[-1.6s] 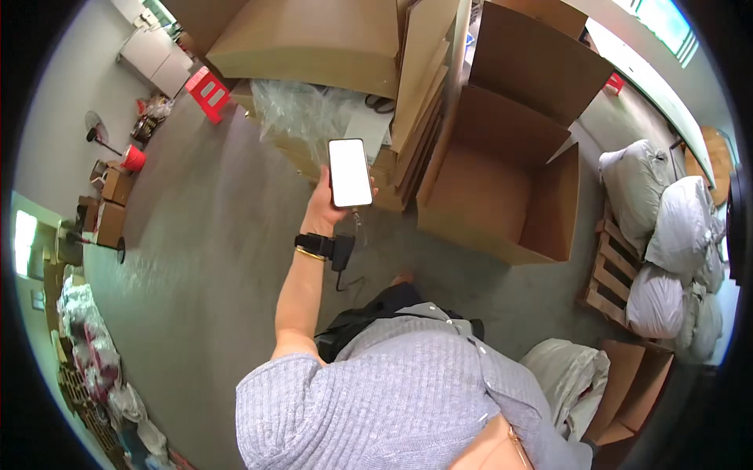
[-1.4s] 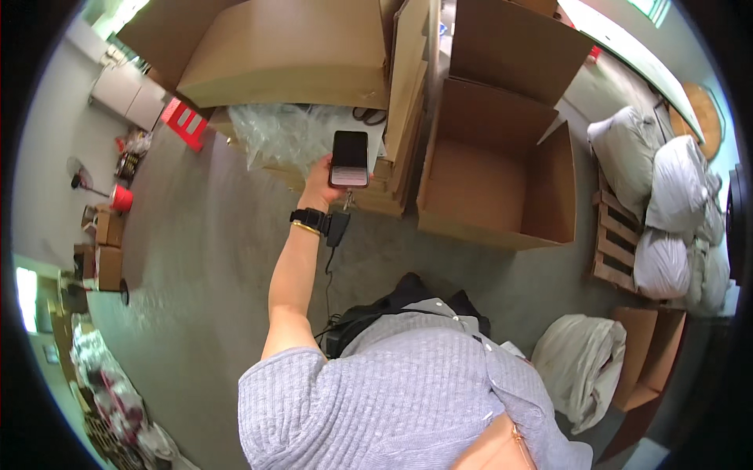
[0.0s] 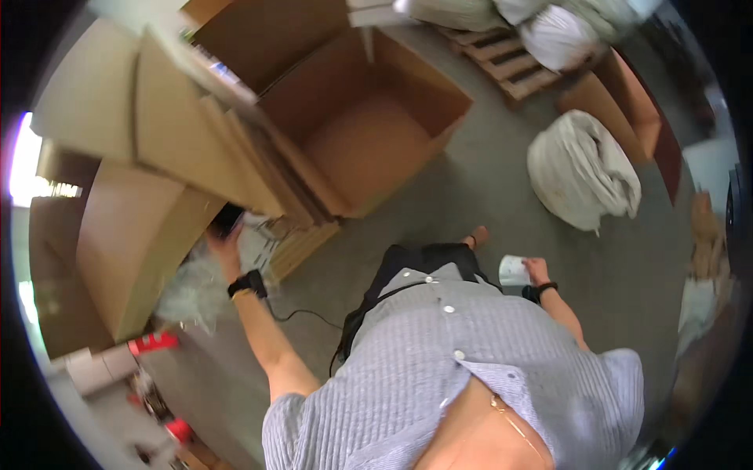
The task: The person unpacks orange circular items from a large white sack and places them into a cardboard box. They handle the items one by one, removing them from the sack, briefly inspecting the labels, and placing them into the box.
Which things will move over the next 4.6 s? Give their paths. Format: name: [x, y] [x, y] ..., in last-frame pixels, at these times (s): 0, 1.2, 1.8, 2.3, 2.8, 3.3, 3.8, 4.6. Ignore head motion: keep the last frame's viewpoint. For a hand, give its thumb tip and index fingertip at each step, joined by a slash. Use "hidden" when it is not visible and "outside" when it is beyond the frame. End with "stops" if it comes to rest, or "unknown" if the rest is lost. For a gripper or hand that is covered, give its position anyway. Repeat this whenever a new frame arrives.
white sheet of warning labels: [513, 271] [478, 193] [473, 181] [532, 189] [530, 222] [535, 213] [581, 192] [526, 186]
small blue plastic chair: hidden [539, 319] [468, 323] [484, 336] [504, 355] [501, 331] [503, 344] [503, 344]
left hand: [236, 230]/[209, 219] [467, 183]/[467, 180] [465, 175]/[463, 174] [520, 186]/[518, 186] [532, 193]/[530, 192] [535, 192]/[533, 191] [582, 175]/[578, 175] [526, 176]/[522, 177]
right hand: [523, 263]/[524, 266] [513, 234]/[522, 223] [466, 359]/[465, 373] [468, 371]/[465, 377] [488, 390]/[488, 395] [473, 371]/[471, 379] [489, 399]/[482, 400] [467, 430]/[462, 431]

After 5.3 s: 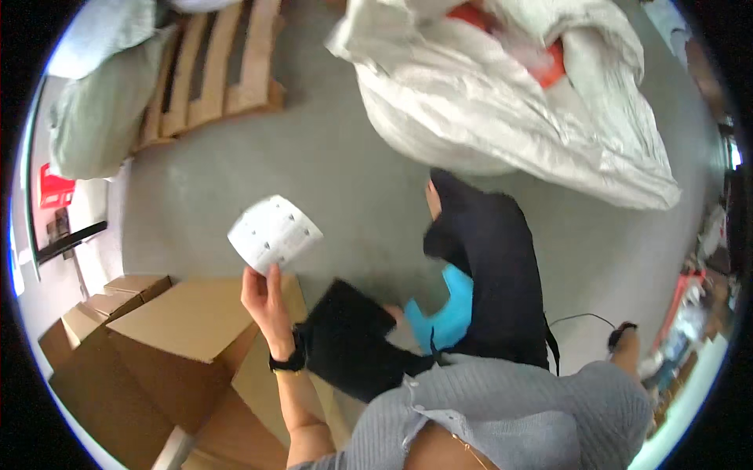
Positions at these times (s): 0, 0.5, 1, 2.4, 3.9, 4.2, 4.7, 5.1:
white sheet of warning labels: [274, 234] [429, 434] [464, 391] [355, 359] [367, 350] [368, 351] [366, 353] [365, 359]
large open white sack: [500, 103] [500, 103] [501, 77] [480, 77] [522, 119] stops
round orange tent bag: [529, 52] [529, 52] [529, 52] [511, 74] [532, 85] [534, 84] [543, 57] [564, 68]
clear plastic bag: [520, 49] [520, 49] [520, 49] [494, 61] [513, 68] [514, 67] [525, 41] [561, 58]
left hand: [275, 265]/[270, 255] [355, 409]/[350, 406] [406, 398]/[396, 389] [340, 364]/[336, 359] [325, 363]/[318, 351] [326, 365]/[318, 354] [328, 371]/[318, 359] [332, 372]/[320, 359]
right hand: [617, 310]/[620, 313] [580, 201]/[602, 168] [478, 192]/[478, 177] [536, 87]/[543, 81] [532, 108]/[524, 109] [541, 97]/[530, 97] [575, 55]/[553, 47] [588, 83]/[584, 60]

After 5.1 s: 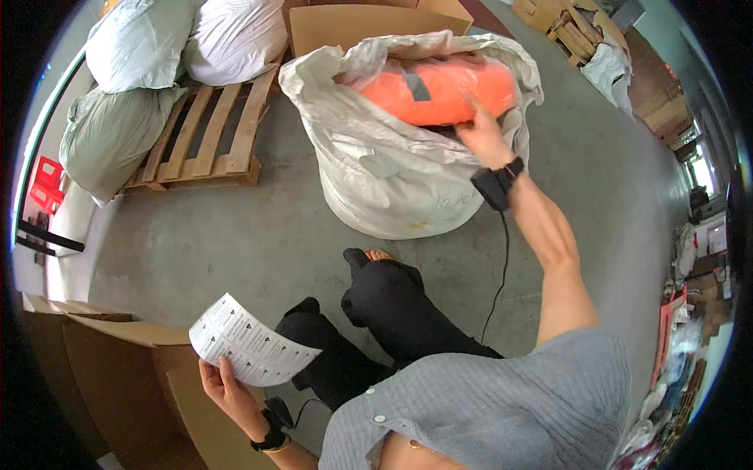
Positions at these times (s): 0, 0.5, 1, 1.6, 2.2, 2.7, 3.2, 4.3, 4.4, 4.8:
white sheet of warning labels: [249, 345] [279, 354] [433, 372] [525, 267] [478, 222] [484, 315] stops
round orange tent bag: [438, 90] [536, 230] [525, 229] [509, 135] [540, 147] [531, 167] [590, 184] [421, 162] [413, 162] [404, 149]
clear plastic bag: [426, 80] [526, 206] [510, 200] [469, 125] [480, 128] [485, 141] [547, 152] [394, 143] [386, 143] [361, 152]
left hand: [221, 360]/[214, 346] [232, 344]/[227, 330] [373, 319]/[368, 297] [495, 259]/[498, 236] [442, 212]/[438, 211] [372, 177]/[398, 182] [402, 199]/[418, 189] [210, 333]/[195, 291] [206, 326]/[189, 288] [159, 368]/[144, 335]
right hand: [465, 99]/[466, 85] [637, 245]/[632, 225] [630, 241]/[625, 220] [634, 126]/[624, 117] [647, 133]/[628, 117] [620, 155]/[606, 145] [628, 306]/[633, 271] [580, 216]/[566, 188] [579, 211]/[565, 184] [575, 182]/[559, 157]

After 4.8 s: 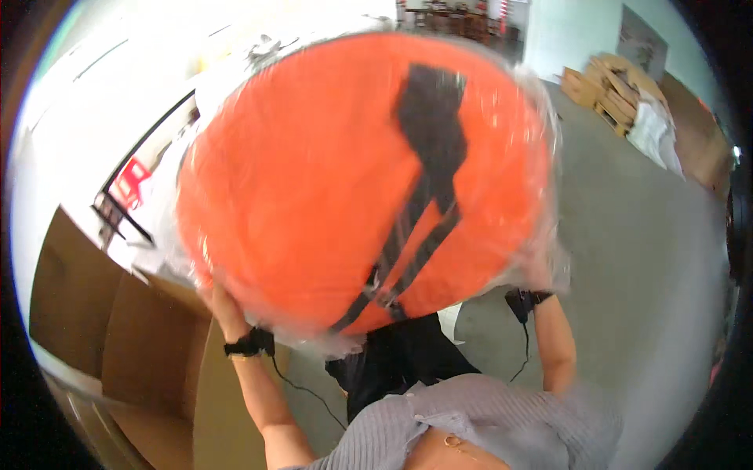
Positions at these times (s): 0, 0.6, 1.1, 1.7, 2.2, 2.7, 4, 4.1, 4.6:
round orange tent bag: [365, 182] [380, 197] [411, 188] [419, 193] [438, 184] [429, 194] [420, 294] [422, 292] [424, 286]
clear plastic bag: [371, 200] [390, 225] [356, 264] [366, 303] [368, 335] [349, 344] stops
left hand: [215, 264]/[215, 251] [205, 243]/[209, 236] [279, 345]/[281, 349] [290, 346]/[262, 329] [329, 335]/[328, 334] [268, 278]/[299, 276] [328, 302]/[328, 298] [326, 294]/[327, 291] [336, 288]/[331, 284]
right hand: [540, 219]/[530, 203] [539, 177]/[559, 138] [551, 157]/[556, 146] [556, 156]/[561, 148] [574, 165]/[577, 158] [575, 169]/[578, 159] [522, 299]/[529, 291] [537, 280]/[542, 272] [481, 270]/[478, 276]

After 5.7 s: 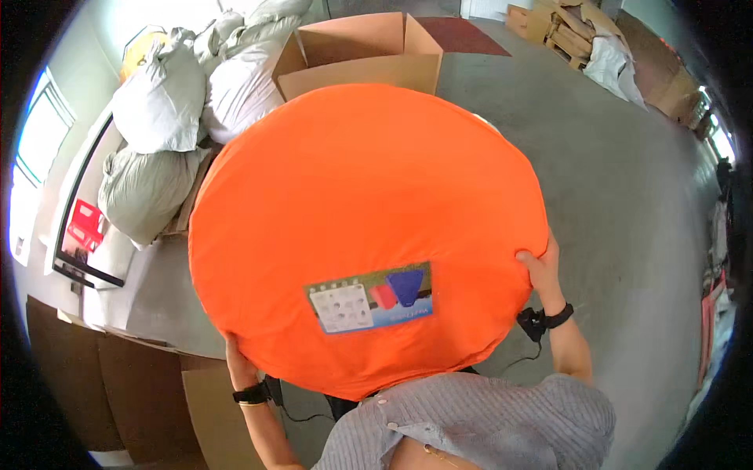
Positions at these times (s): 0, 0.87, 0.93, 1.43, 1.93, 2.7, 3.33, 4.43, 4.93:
round orange tent bag: [369, 239] [363, 232] [363, 233] [398, 251] [441, 243] [442, 267] [441, 260] [420, 275] [389, 280]
clear plastic bag: [312, 396] [312, 396] [312, 396] [312, 396] [312, 396] [287, 285] [249, 296] [358, 297] [301, 308]
left hand: [228, 326]/[236, 308] [249, 354]/[234, 324] [251, 354]/[235, 324] [303, 313]/[286, 288] [342, 274]/[323, 249] [308, 312]/[288, 287] [218, 261]/[222, 265] [440, 304]/[439, 268] [288, 370]/[289, 370]
right hand: [517, 251]/[528, 217] [539, 226]/[518, 213] [536, 227]/[516, 214] [516, 245]/[507, 240] [560, 270]/[547, 263] [538, 278]/[518, 282] [551, 266]/[539, 264] [510, 304]/[503, 291] [487, 356]/[484, 359]

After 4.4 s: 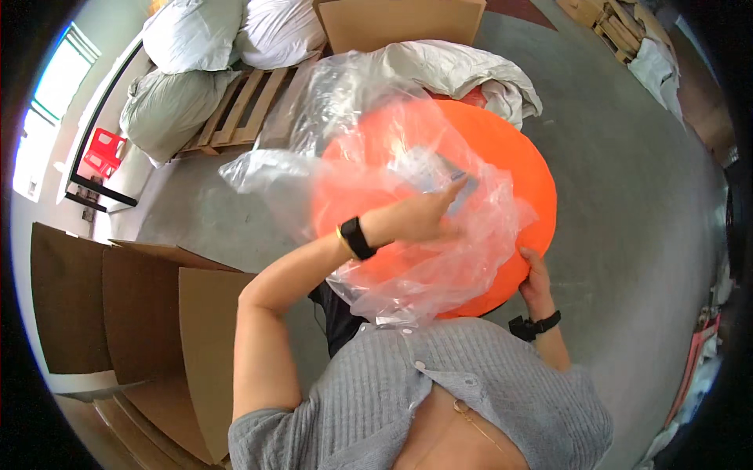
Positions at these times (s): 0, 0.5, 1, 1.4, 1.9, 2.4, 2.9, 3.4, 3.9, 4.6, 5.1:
round orange tent bag: [438, 208] [404, 207] stops
clear plastic bag: [376, 194] [313, 217] [320, 171] [327, 165] [306, 221] [296, 29] [345, 66] [367, 76] [396, 70] stops
left hand: [456, 223]/[461, 189] [288, 278]/[288, 278] [314, 166]/[314, 148] [330, 185]/[341, 179] [217, 264]/[211, 246] [136, 64]/[116, 37] [288, 152]/[292, 145] [303, 125]/[315, 125] [317, 131]/[320, 133] [305, 105]/[317, 117] [311, 85]/[330, 108]
right hand: [525, 248]/[519, 236] [493, 296]/[489, 302] [404, 138]/[408, 130] [361, 178]/[347, 151] [412, 125]/[412, 121] outside [493, 116]/[493, 113] [487, 119]/[481, 130] [525, 121]/[527, 128] [517, 132]/[501, 147] [516, 118]/[500, 133]

